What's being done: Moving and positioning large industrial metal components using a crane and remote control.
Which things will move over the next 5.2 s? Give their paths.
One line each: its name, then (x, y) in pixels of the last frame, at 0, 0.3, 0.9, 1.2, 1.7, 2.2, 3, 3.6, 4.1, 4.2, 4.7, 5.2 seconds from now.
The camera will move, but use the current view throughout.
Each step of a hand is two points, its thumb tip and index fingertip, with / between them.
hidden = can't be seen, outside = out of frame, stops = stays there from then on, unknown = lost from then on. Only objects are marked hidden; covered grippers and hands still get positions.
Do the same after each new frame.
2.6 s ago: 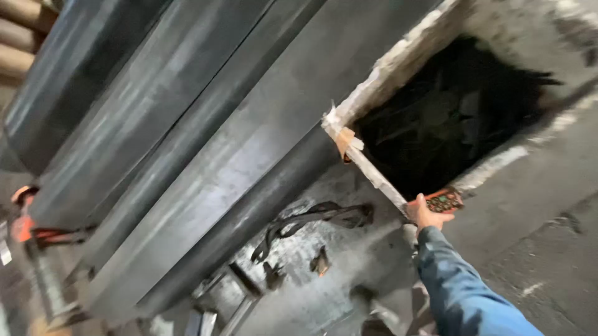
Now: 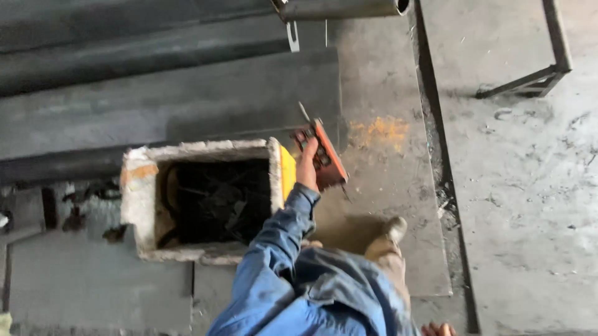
orange crane remote control: (322, 155) (330, 124) (306, 96) (287, 103) (292, 123) (293, 128) (251, 120) (244, 109) (241, 116) (243, 119) (237, 105) (243, 114)
C-shaped steel lifting bracket: (332, 9) (332, 9) (332, 9) (332, 9) (332, 9) (261, 1) outside outside outside outside (214, 9) (291, 32)
crane hook with chain: hidden hidden hidden outside outside outside outside outside outside outside outside (247, 4)
left hand: (311, 143)/(317, 140) (320, 115)/(317, 111) (295, 91)/(288, 93) (277, 101)/(272, 104) (280, 128)/(279, 131) (285, 131)/(285, 134) (237, 122)/(237, 129) (233, 110)/(231, 118) (229, 119)/(229, 123) (231, 123)/(233, 126) (225, 107)/(227, 108) (231, 116)/(236, 116)

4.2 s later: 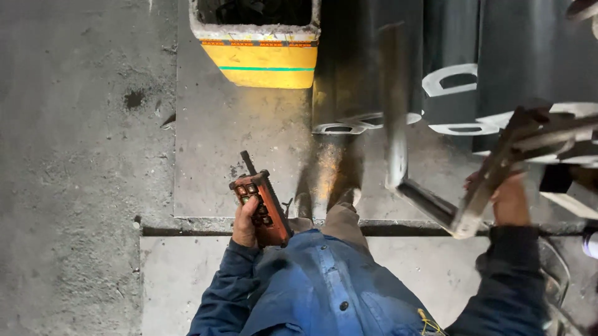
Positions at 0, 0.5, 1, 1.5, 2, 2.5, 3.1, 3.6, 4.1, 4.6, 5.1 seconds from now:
orange crane remote control: (261, 208) (272, 206) (272, 204) (276, 208) (276, 208) (281, 204) (287, 200) (288, 198) (290, 202) (288, 200) (302, 176)
C-shaped steel lifting bracket: (444, 215) (443, 153) (402, 245) (383, 255) (382, 257) (380, 257) (378, 256) (375, 257) (377, 250) (380, 239) (394, 197)
crane hook with chain: (572, 133) (541, 77) (500, 152) (448, 172) (450, 181) (442, 185) (445, 182) (438, 184) (425, 175) (414, 174) (419, 157)
left hand: (252, 198)/(260, 190) (267, 195)/(276, 188) (266, 193)/(276, 191) (271, 195)/(281, 195) (272, 195)/(281, 195) (277, 191)/(287, 190) (283, 188)/(291, 186) (284, 186)/(293, 186) (287, 189)/(295, 189) (283, 186)/(291, 185) (298, 162)/(306, 163)
right hand: (508, 167)/(480, 166) (426, 151)/(439, 157) (412, 221)/(433, 217) (380, 243)/(399, 236) (381, 248)/(399, 241) (377, 250)/(393, 245) (375, 247)/(391, 241) (372, 250)/(386, 246) (373, 242)/(384, 239) (376, 234)/(385, 231) (390, 200)/(399, 197)

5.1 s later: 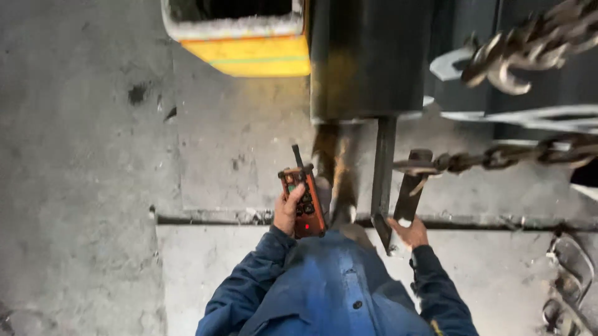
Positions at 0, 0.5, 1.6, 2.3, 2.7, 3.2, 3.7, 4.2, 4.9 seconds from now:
orange crane remote control: (303, 201) (309, 178) (318, 174) (321, 149) (324, 151) (318, 157) (315, 165) (316, 165) (331, 193)
C-shaped steel lifting bracket: (394, 217) (413, 174) (417, 133) (424, 137) (436, 130) (419, 123) (412, 113) (447, 137) outside
crane hook with chain: (420, 167) (439, 107) (443, 51) (454, 72) (469, 72) (440, 70) (425, 58) (471, 64) (528, 48)
left hand: (300, 187)/(307, 186) (304, 167)/(309, 163) (313, 163)/(316, 154) (329, 152)/(316, 129) (328, 149)/(320, 131) (323, 157)/(314, 136) (319, 162)/(311, 146) (319, 162)/(316, 148) (335, 193)/(336, 175)
right hand: (390, 221)/(399, 216) (412, 177)/(411, 178) (407, 148)/(416, 148) (417, 150)/(426, 152) (426, 150)/(437, 150) (415, 143)/(432, 134) (408, 132)/(435, 122) (434, 172)/(458, 168) (399, 231)/(403, 230)

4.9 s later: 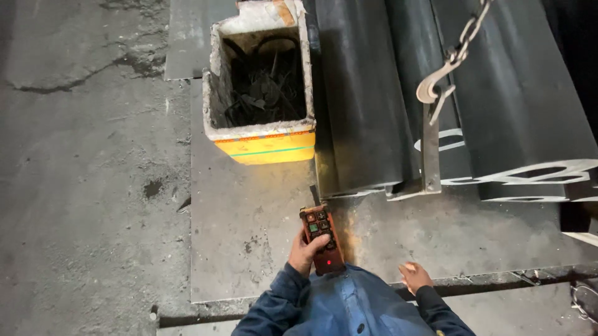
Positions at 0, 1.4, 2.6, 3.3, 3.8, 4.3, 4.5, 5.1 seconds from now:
orange crane remote control: (322, 239) (305, 240) (267, 215) (249, 147) (238, 77) (205, 15) outside outside
left hand: (326, 237)/(322, 221) (307, 237)/(303, 221) (251, 202)/(261, 197) (239, 128)/(250, 127) (224, 57)/(240, 61) outside/(215, 2) outside outside
right hand: (399, 265)/(403, 264) (371, 245)/(373, 241) (335, 203)/(340, 191) (273, 159)/(276, 141) (249, 83)/(254, 69) (234, 15)/(243, 7) outside outside

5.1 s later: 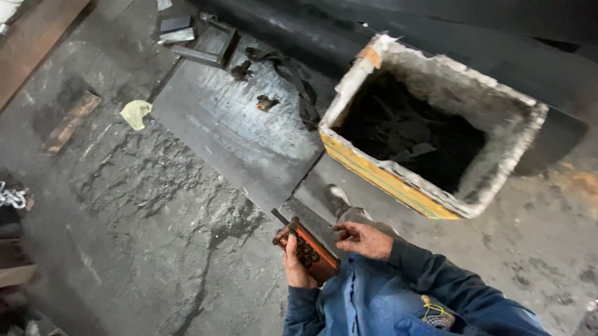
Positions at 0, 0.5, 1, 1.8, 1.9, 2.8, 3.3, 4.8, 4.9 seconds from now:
orange crane remote control: (307, 252) (232, 192) (243, 144) (261, 114) (263, 115) (286, 134) (289, 144) (306, 100) (305, 101)
left hand: (290, 237)/(299, 229) (216, 179)/(227, 176) (235, 129)/(248, 129) (268, 101)/(276, 106) (272, 103)/(279, 109) (288, 122)/(299, 127) (289, 141)/(295, 144) (298, 80)/(311, 72) (298, 82)/(310, 72)
right hand: (339, 247)/(331, 229) (255, 192)/(255, 177) (253, 158)/(263, 141) (235, 126)/(272, 117) (234, 124)/(273, 115) (265, 139)/(296, 142) (267, 151)/(294, 153) (286, 149)/(312, 142) (286, 149)/(311, 143)

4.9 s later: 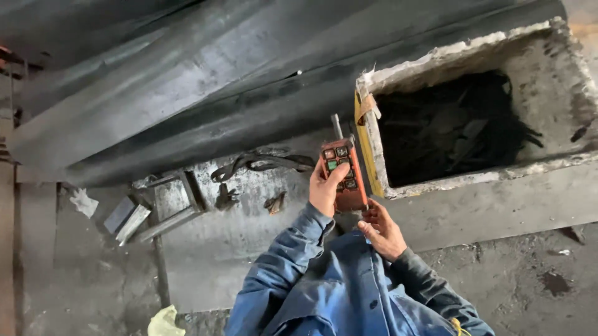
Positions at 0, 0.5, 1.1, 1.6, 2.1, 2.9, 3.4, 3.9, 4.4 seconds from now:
orange crane remote control: (345, 175) (336, 191) (328, 200) (320, 209) (272, 241) outside outside outside (24, 325)
left hand: (341, 167)/(337, 151) (335, 181)/(333, 168) (325, 189)/(324, 180) (313, 201)/(310, 192) (255, 239)/(253, 230) outside outside outside (18, 323)/(28, 316)
right hand: (361, 225)/(370, 200) (358, 226)/(367, 202) (358, 227)/(360, 207) (352, 246)/(349, 228) (324, 271)/(313, 252) (226, 269)/(232, 250) (190, 273)/(198, 255) (149, 251)/(157, 242) (156, 236)/(163, 227)

